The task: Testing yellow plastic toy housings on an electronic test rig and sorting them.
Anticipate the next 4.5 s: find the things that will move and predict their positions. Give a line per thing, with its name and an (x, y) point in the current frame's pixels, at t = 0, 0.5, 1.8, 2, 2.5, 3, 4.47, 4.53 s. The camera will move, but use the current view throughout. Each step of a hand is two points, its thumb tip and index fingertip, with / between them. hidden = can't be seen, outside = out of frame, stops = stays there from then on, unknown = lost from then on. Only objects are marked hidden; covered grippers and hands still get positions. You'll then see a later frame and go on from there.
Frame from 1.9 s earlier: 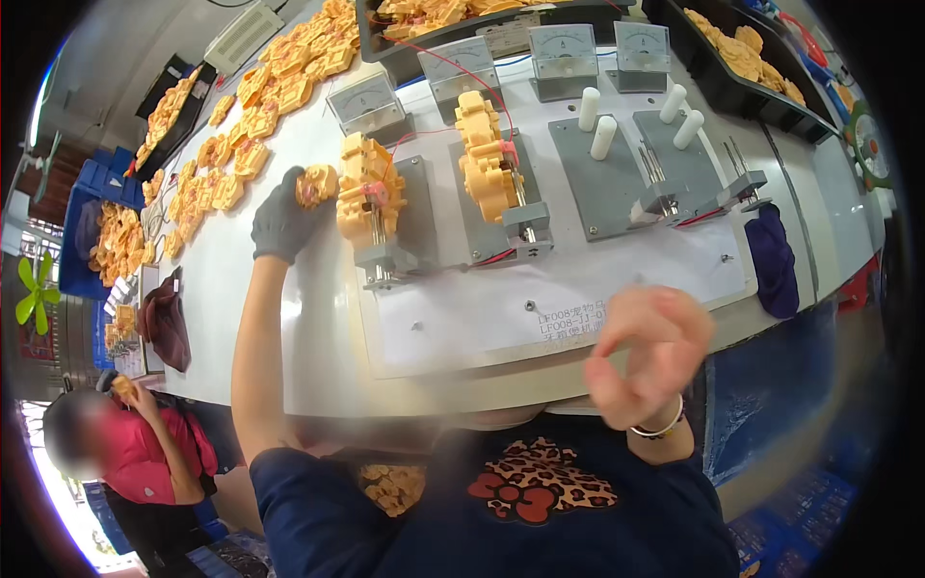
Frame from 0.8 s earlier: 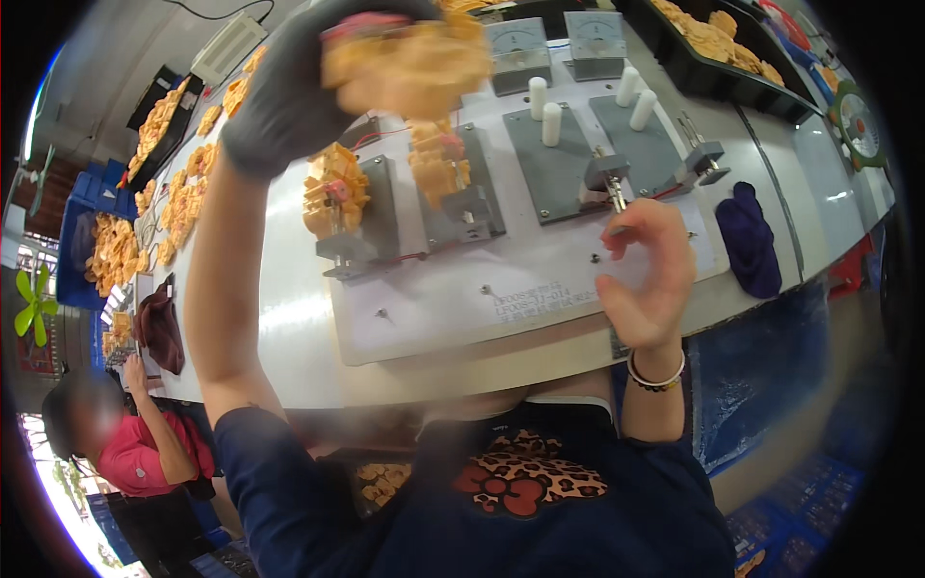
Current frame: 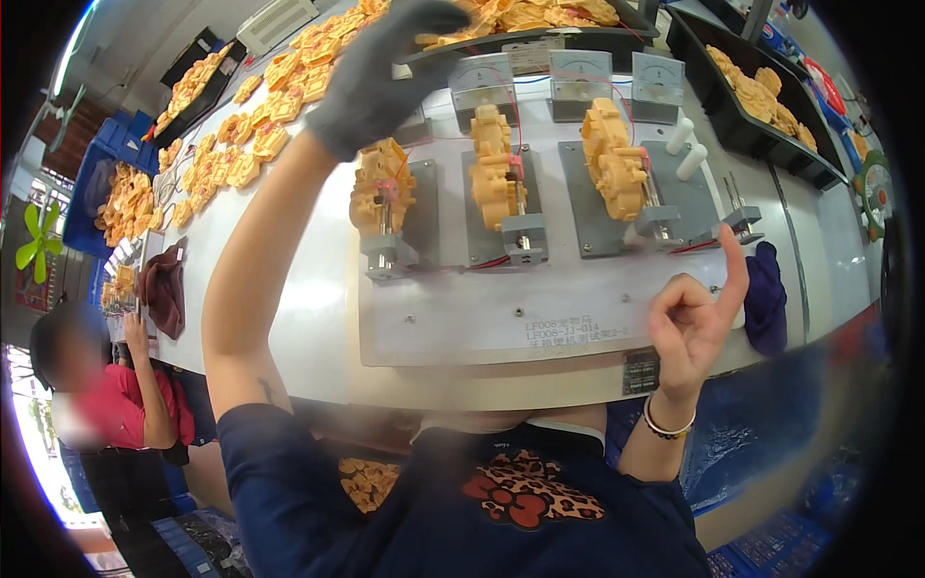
yellow plastic toy housing: (244, 169) (245, 176) (344, 120) (538, 25) (706, 127) (704, 156) stops
left hand: (455, 59)/(464, 22) (260, 191)/(234, 185) (281, 112)/(332, 91) outside (688, 84)/(675, 68) (646, 154)/(681, 126) (389, 336)/(390, 317) (390, 336)/(390, 318)
right hand: (649, 315)/(722, 231) (645, 314)/(699, 230) (736, 301)/(751, 254) (725, 294)/(746, 247) (702, 299)/(720, 257) (702, 280)/(743, 235) (718, 292)/(725, 291) (718, 291)/(725, 290)

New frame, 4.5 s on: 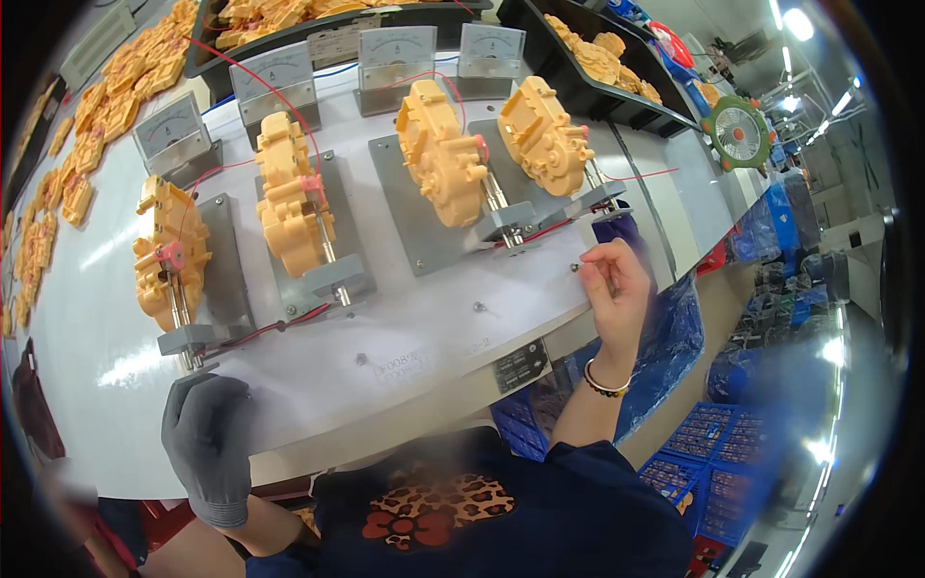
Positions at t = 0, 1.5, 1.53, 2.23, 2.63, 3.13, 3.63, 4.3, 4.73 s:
purple cloth: (620, 233) (620, 233) (615, 233) (620, 267) (617, 253) (612, 251) (608, 249) (607, 247) (611, 240)
left hand: (239, 413)/(231, 394) (240, 387)/(225, 374) (242, 385)/(226, 372) (246, 385)/(228, 371) (246, 384)/(229, 370) (246, 385)/(231, 377) (251, 386)/(237, 379) stops
right hand: (578, 265)/(586, 262) (618, 249)/(633, 215) (608, 255)/(618, 222) (604, 252)/(615, 255) (601, 294)/(608, 241) (595, 266)/(600, 268) (596, 272)/(619, 233) (605, 240)/(610, 240) (619, 234)/(620, 233)

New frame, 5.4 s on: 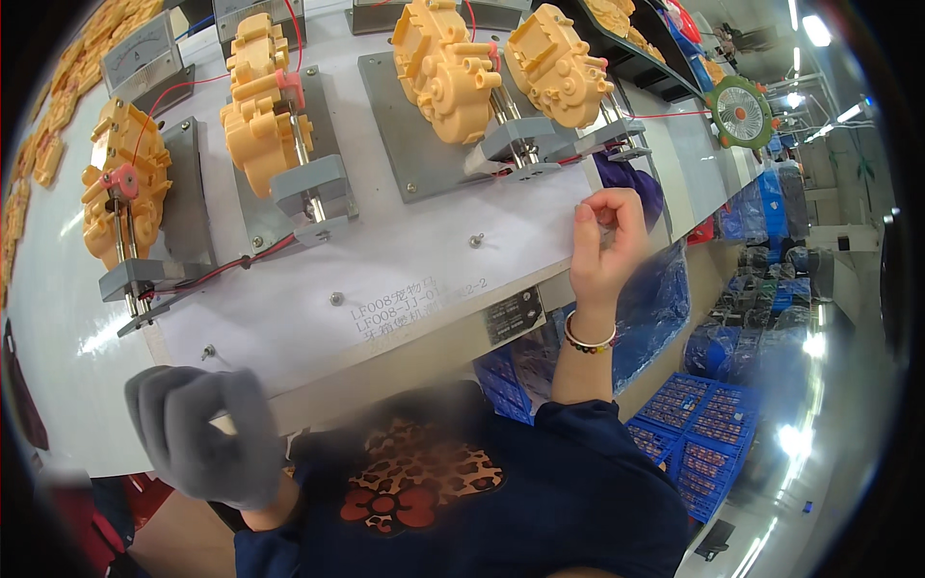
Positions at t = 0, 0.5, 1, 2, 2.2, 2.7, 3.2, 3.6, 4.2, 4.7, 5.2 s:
purple cloth: (633, 189) (633, 189) (633, 189) (612, 184) (609, 189) (625, 204) (624, 219) stops
left hand: (227, 356)/(222, 381) (342, 300)/(336, 317) (197, 339)/(188, 345) (207, 337)/(192, 364) (211, 341)/(197, 362) (211, 336)/(193, 362) (209, 368)/(195, 357) (245, 352)/(234, 338) (256, 342)/(235, 337) (209, 335)/(201, 360) (205, 348)/(200, 360)
right hand: (577, 208)/(587, 210) (509, 242)/(527, 234) (494, 246)/(505, 243) (615, 182)/(618, 186) (619, 179)/(620, 195) (621, 200)/(642, 181) (585, 216)/(588, 206) (557, 235)/(573, 217) (487, 272)/(501, 244) (368, 292)/(378, 288) (367, 294)/(377, 281)

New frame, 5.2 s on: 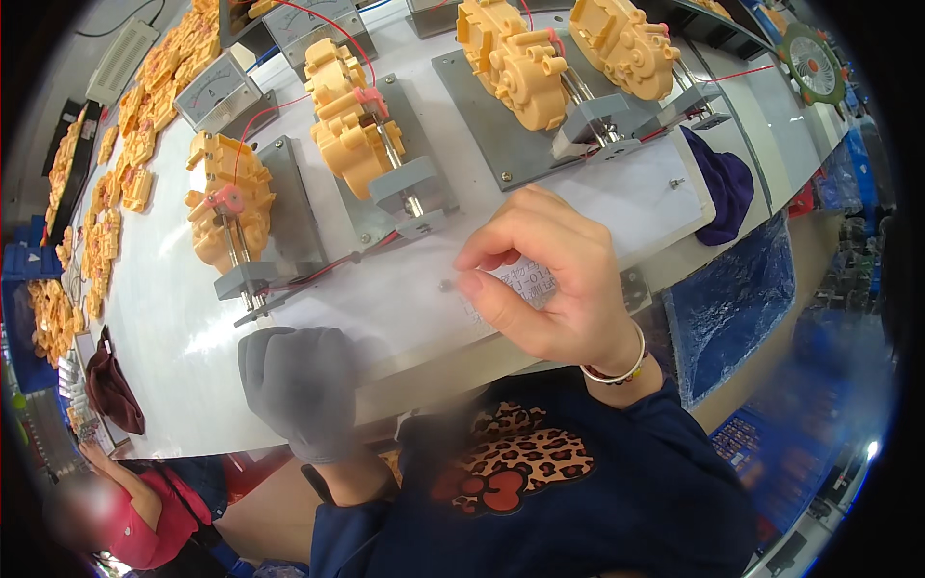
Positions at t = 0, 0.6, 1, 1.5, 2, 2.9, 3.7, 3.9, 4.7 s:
left hand: (317, 336)/(312, 347) (304, 340)/(294, 328) (305, 340)/(297, 326) (316, 341)/(307, 331) (186, 250)/(193, 196) (58, 173)/(100, 111) (319, 334)/(316, 327) stops
right hand: (471, 279)/(481, 267) (472, 282)/(479, 268) (473, 281)/(480, 266) (469, 280)/(476, 265) (313, 387)/(255, 305) (418, 372)/(399, 338) (458, 293)/(454, 281) (450, 290)/(449, 277) (461, 299)/(460, 293)

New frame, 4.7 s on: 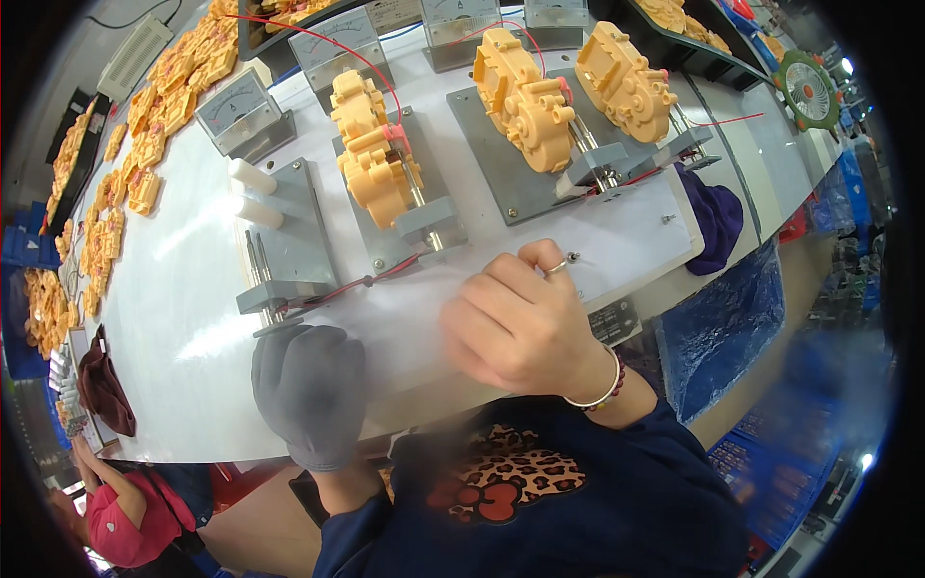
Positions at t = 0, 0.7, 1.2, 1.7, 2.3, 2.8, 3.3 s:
yellow plastic toy housing: (374, 147) (374, 147) (374, 147) (254, 544) hidden hidden hidden
left hand: (331, 347)/(326, 342) (336, 342)/(329, 336) (398, 224)/(381, 178) (211, 557)/(220, 540) (256, 500)/(263, 498) (376, 337)/(371, 334) (380, 358)/(363, 344)
right hand: (464, 323)/(465, 317) (464, 322)/(459, 293) (483, 350)/(444, 293) (458, 307)/(469, 156) (474, 298)/(520, 144) (566, 259)/(571, 240) (579, 261)/(585, 237)

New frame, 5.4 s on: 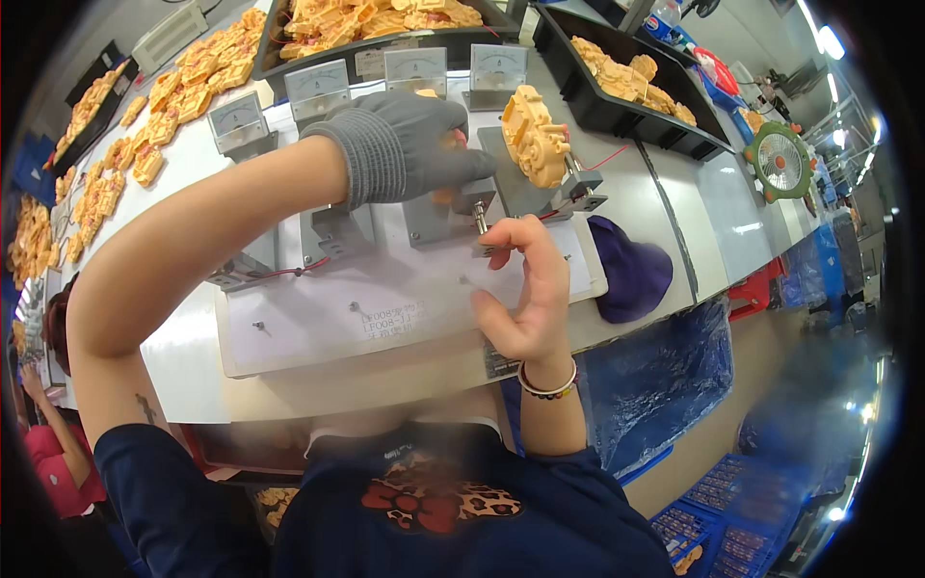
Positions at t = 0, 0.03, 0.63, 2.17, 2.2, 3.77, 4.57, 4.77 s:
yellow plastic toy housing: (441, 147) (444, 142) (236, 522) hidden hidden hidden hidden hidden
left hand: (470, 166)/(453, 142) (475, 172)/(456, 151) (224, 519)/(225, 520) (275, 344)/(268, 324) (275, 345)/(268, 324) unknown
right hand: (484, 296)/(492, 242) (483, 297)/(490, 243) (514, 253)/(551, 175) (573, 265)/(580, 256) (574, 268)/(580, 257) (583, 273)/(589, 268) (578, 244)/(600, 209) (576, 252)/(596, 217)

